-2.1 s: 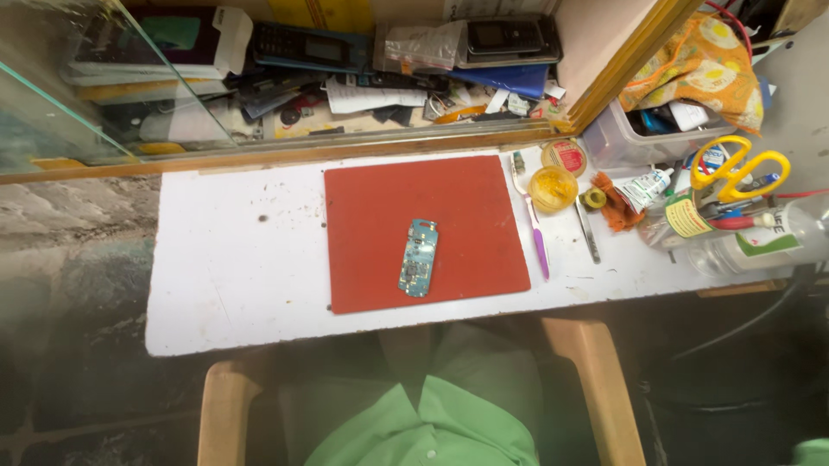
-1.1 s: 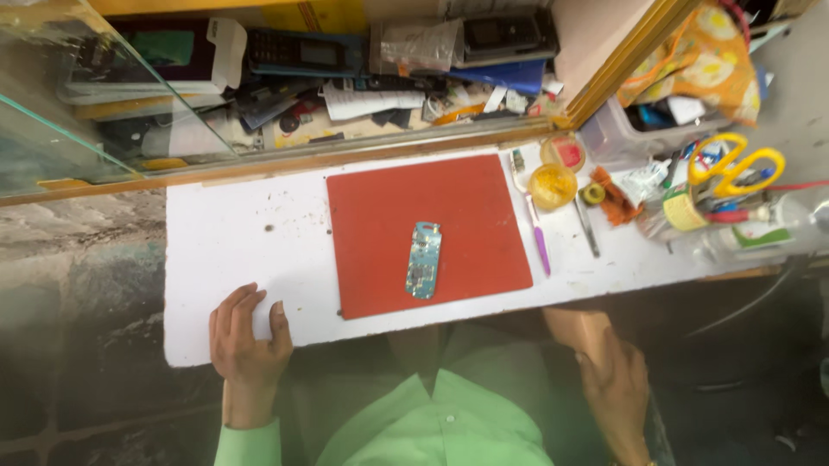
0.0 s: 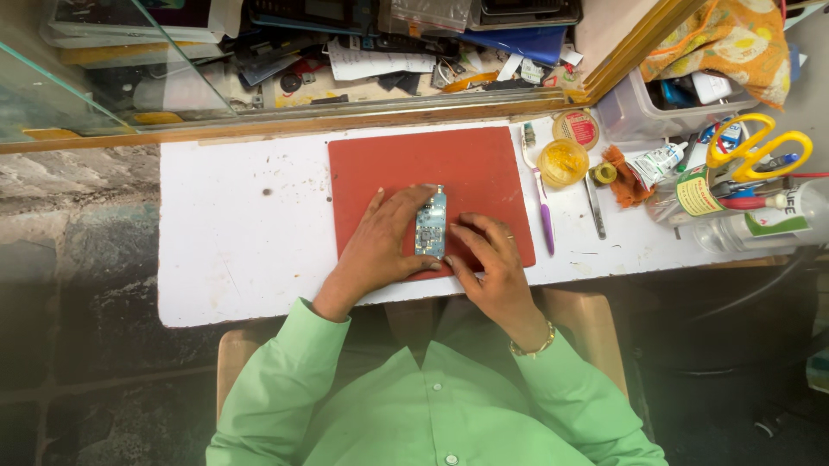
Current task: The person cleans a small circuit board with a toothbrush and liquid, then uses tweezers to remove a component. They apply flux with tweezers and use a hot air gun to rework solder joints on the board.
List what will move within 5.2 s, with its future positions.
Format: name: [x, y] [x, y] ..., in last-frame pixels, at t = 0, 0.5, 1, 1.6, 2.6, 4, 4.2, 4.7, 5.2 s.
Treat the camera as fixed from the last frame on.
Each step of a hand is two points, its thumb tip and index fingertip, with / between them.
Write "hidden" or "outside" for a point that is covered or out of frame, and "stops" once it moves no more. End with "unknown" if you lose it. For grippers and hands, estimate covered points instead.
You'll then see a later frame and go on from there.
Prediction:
purple and white toothbrush: [541, 193] [541, 193] [541, 193] [534, 191] [494, 293] [400, 189] [399, 190] [397, 185] [391, 184]
clear plastic spray bottle: [775, 224] [775, 224] [775, 224] [775, 224] [775, 224] hidden [657, 331] [503, 337] [480, 318]
left hand: [439, 270]/[434, 191] [415, 253]/[423, 195] [426, 226]/[429, 189] [430, 266]/[419, 235] [482, 322]/[485, 291] [413, 207]/[404, 184] [417, 209]/[405, 179] [417, 202]/[405, 186] [421, 185]/[424, 177]
right hand: [450, 259]/[454, 227] [465, 258]/[467, 241] [495, 255]/[497, 244] [532, 217]/[540, 191] [515, 327]/[514, 285] unknown

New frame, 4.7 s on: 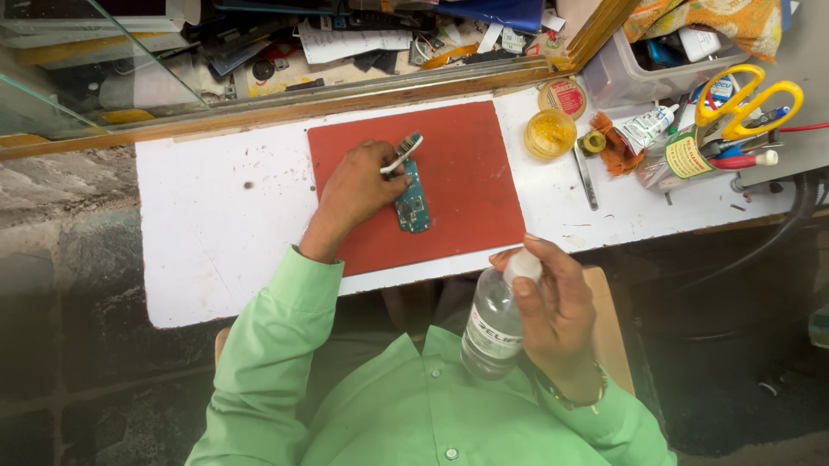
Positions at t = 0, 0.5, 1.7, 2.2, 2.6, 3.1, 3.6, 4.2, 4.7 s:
purple and white toothbrush: [385, 170] [378, 169] [374, 160] [327, 146] [336, 223] [479, 209] [454, 208] [416, 192] [419, 176]
clear plastic spray bottle: [500, 316] [476, 298] [749, 260] [755, 214] [759, 175] stops
left hand: [406, 186]/[393, 170] [408, 168]/[411, 160] [394, 159]/[390, 143] [340, 151]/[350, 149] [316, 202]/[335, 195] [431, 241]/[420, 215] [425, 231]/[414, 214] [418, 226]/[415, 218] [419, 227]/[414, 218]
right hand: [519, 282]/[530, 238] [474, 254]/[480, 218] outside unknown

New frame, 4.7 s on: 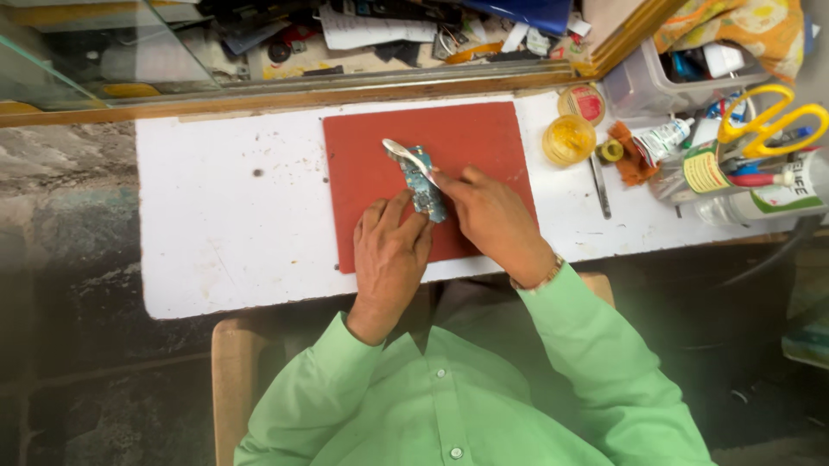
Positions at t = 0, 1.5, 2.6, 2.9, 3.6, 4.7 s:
purple and white toothbrush: [431, 175] [445, 226] [474, 253] [449, 218] [462, 252] [448, 209]
left hand: [428, 226]/[423, 217] [393, 197]/[411, 177] [393, 197]/[411, 174] [396, 197]/[400, 158] stops
right hand: [465, 201]/[441, 174] [469, 273]/[454, 231] [493, 288]/[477, 249] [470, 256]/[458, 216] [483, 284]/[468, 244] [470, 246]/[457, 207]

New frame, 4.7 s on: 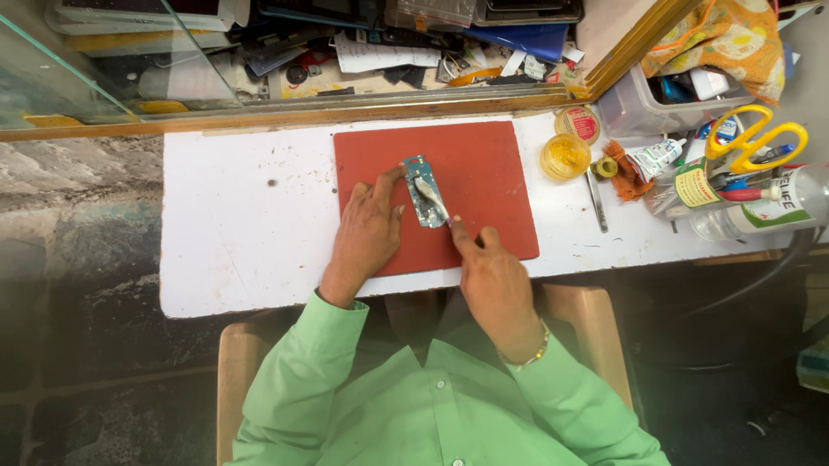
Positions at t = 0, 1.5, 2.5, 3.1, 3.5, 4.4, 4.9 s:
small blue-green circuit board: [425, 192] [424, 193] [433, 223] [431, 224] [430, 221] [436, 219] [437, 219]
purple and white toothbrush: [451, 221] [466, 217] [488, 212] [468, 219] [550, 185] [545, 173] [545, 175]
left hand: [401, 210]/[403, 170] [405, 215]/[402, 167] [433, 262]/[423, 184] [435, 263]/[422, 183] [435, 265]/[425, 182] [434, 271]/[435, 182] [436, 270]/[436, 183]
right hand: [471, 258]/[459, 220] [487, 250]/[470, 216] [516, 226]/[484, 205] [509, 227]/[478, 211] [560, 203]/[565, 192] [542, 187]/[552, 178] [538, 187]/[550, 178]

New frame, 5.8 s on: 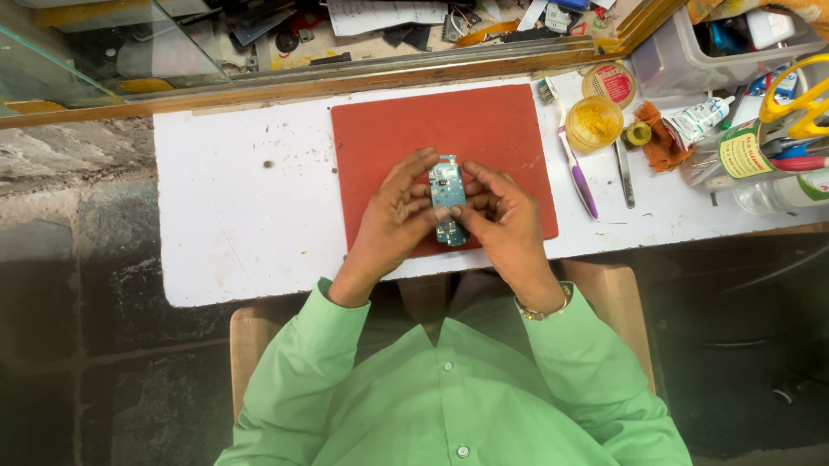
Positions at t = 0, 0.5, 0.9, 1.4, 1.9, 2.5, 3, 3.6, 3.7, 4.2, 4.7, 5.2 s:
left hand: [444, 214]/[436, 155] [431, 196]/[425, 160] [433, 197]/[425, 162] [433, 197]/[425, 163] [433, 198]/[426, 163] [435, 198]/[426, 169] [438, 206]/[429, 158] [440, 207]/[431, 152] [440, 207]/[430, 152] [438, 205]/[429, 150] [427, 205]/[421, 150] [429, 205]/[420, 151]

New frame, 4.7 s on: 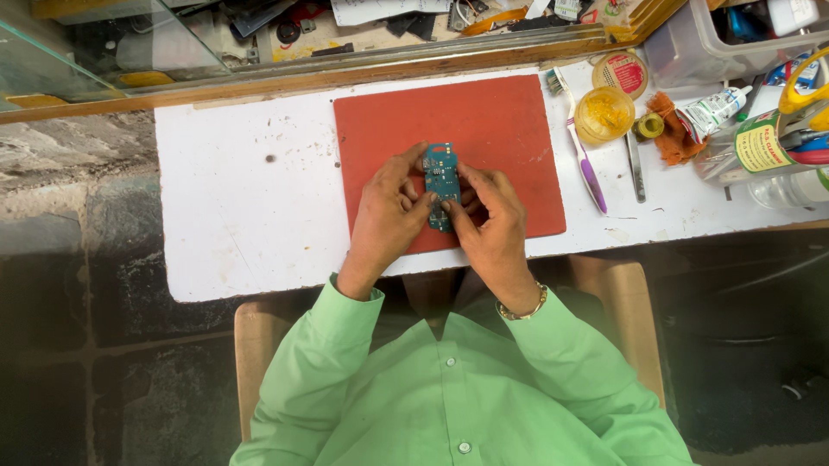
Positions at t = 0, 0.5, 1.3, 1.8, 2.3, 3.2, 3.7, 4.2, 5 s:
metal tweezers: [636, 167] [636, 167] [636, 167] [636, 167] [636, 167] [636, 167] [636, 167] [636, 167] [669, 167]
left hand: [431, 200]/[426, 143] [434, 200]/[425, 144] [436, 201]/[424, 146] [435, 197]/[428, 155] [434, 195]/[425, 152] [439, 194]/[427, 148] [439, 204]/[429, 148] [431, 202]/[423, 149] [396, 192]/[399, 157]
right hand: [449, 203]/[457, 163] [453, 204]/[459, 168] [464, 201]/[462, 168] [464, 201]/[463, 167] [465, 203]/[465, 170] [447, 229]/[466, 177] [453, 228]/[467, 182] [594, 185]/[612, 163] [663, 190]/[677, 190]

